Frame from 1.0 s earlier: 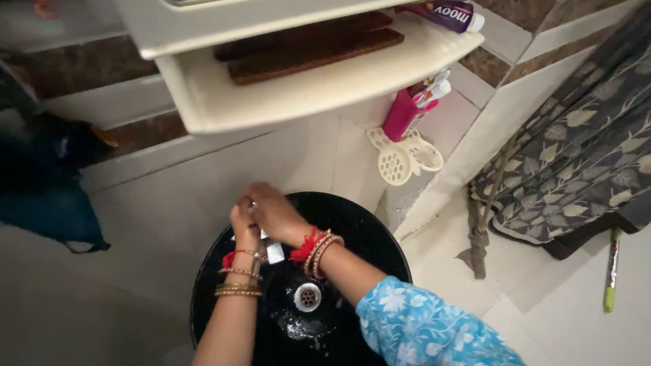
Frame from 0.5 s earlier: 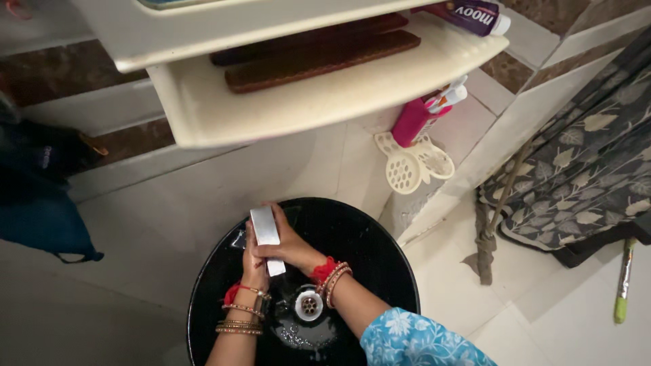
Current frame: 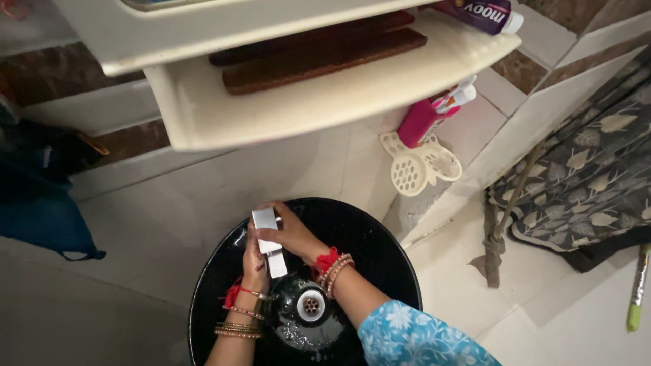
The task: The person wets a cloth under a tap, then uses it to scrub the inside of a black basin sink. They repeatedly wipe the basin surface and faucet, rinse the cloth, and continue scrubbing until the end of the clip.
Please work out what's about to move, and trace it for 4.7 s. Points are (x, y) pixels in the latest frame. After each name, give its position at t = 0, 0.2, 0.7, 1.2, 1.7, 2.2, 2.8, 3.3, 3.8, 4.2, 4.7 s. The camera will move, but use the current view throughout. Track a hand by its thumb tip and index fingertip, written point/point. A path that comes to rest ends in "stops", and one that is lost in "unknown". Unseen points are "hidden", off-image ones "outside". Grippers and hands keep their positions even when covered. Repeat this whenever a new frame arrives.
chrome faucet lever handle: (267, 229) (266, 234) (263, 230) (261, 227) (261, 227) (261, 227) (266, 225) (270, 222) (262, 244) (256, 253) (262, 235)
left hand: (249, 231)/(256, 215) (273, 236)/(249, 207) (294, 219)/(283, 218) (250, 249)/(257, 229) (239, 268)/(268, 249) (236, 261)/(265, 246) (294, 221)/(277, 201) (283, 226)/(258, 193) (245, 224)/(250, 219) (236, 239)/(253, 234) (259, 256)/(262, 242)
right hand: (261, 228)/(262, 212) (281, 213)/(274, 211) (286, 250)/(270, 248) (295, 232)/(289, 231) (258, 287)/(250, 249) (262, 287)/(252, 254) (272, 250)/(259, 251) (293, 249)/(288, 252) (255, 221)/(243, 220) (262, 228)/(243, 221) (280, 252)/(270, 241)

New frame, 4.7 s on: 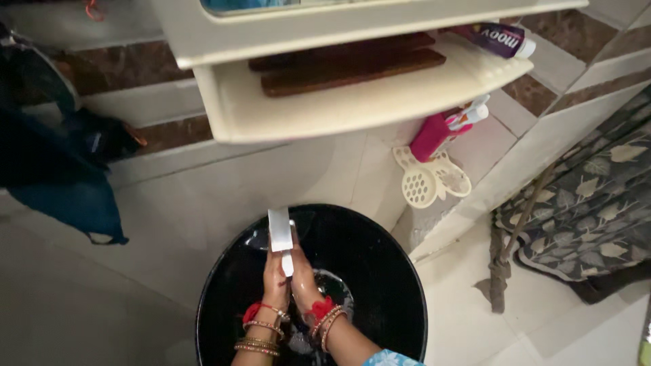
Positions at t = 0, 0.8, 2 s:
left hand: (274, 249)/(279, 237) (290, 233)/(294, 200) (293, 234)/(300, 212)
right hand: (295, 248)/(287, 237) (302, 230)/(290, 242) (312, 253)/(316, 232)

